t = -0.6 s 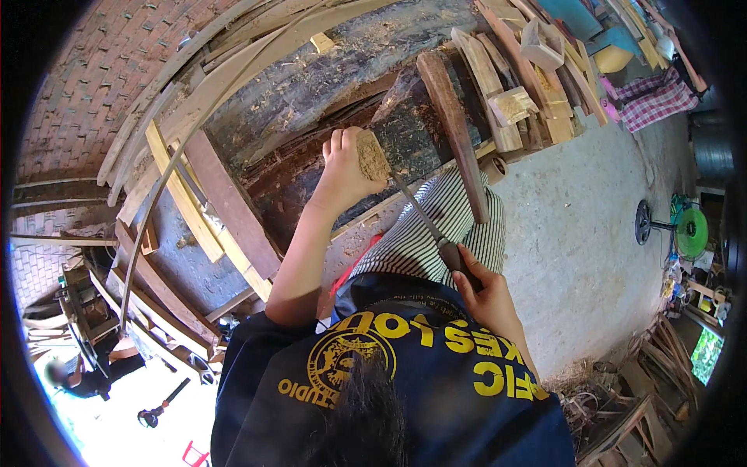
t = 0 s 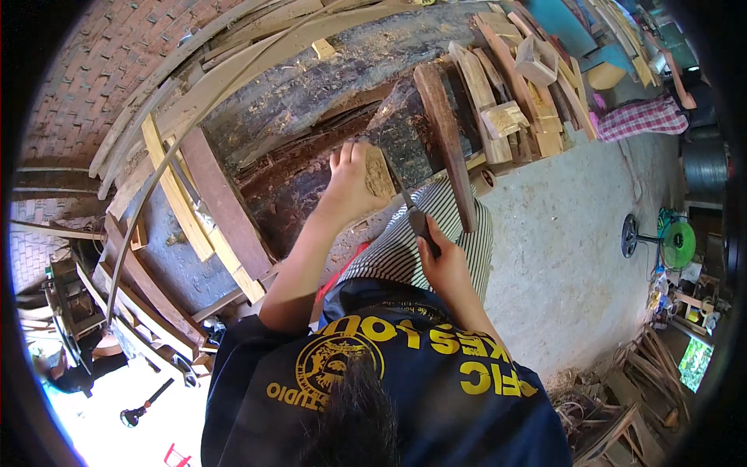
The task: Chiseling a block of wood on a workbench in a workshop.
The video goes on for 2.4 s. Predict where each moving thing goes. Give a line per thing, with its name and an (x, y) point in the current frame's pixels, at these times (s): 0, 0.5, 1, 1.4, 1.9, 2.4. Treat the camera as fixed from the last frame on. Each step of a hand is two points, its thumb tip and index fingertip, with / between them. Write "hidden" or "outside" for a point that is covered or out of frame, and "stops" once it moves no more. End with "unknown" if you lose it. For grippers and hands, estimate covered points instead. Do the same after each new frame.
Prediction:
long metal file with dark handle: (407, 200) (423, 235) (415, 212) (424, 224) (419, 214) (405, 194)
light brown wood block: (377, 173) (375, 170) (378, 167) (372, 163) (370, 157) (367, 149)
left hand: (381, 197)/(366, 142) (384, 199)/(366, 144) (383, 194)/(368, 140) (379, 193)/(364, 137) (379, 189)/(360, 133) (377, 180)/(354, 125)
right hand: (422, 243)/(430, 221) (445, 281)/(450, 259) (431, 260)/(438, 238) (442, 269)/(449, 241) (432, 260)/(442, 229) (420, 241)/(430, 211)

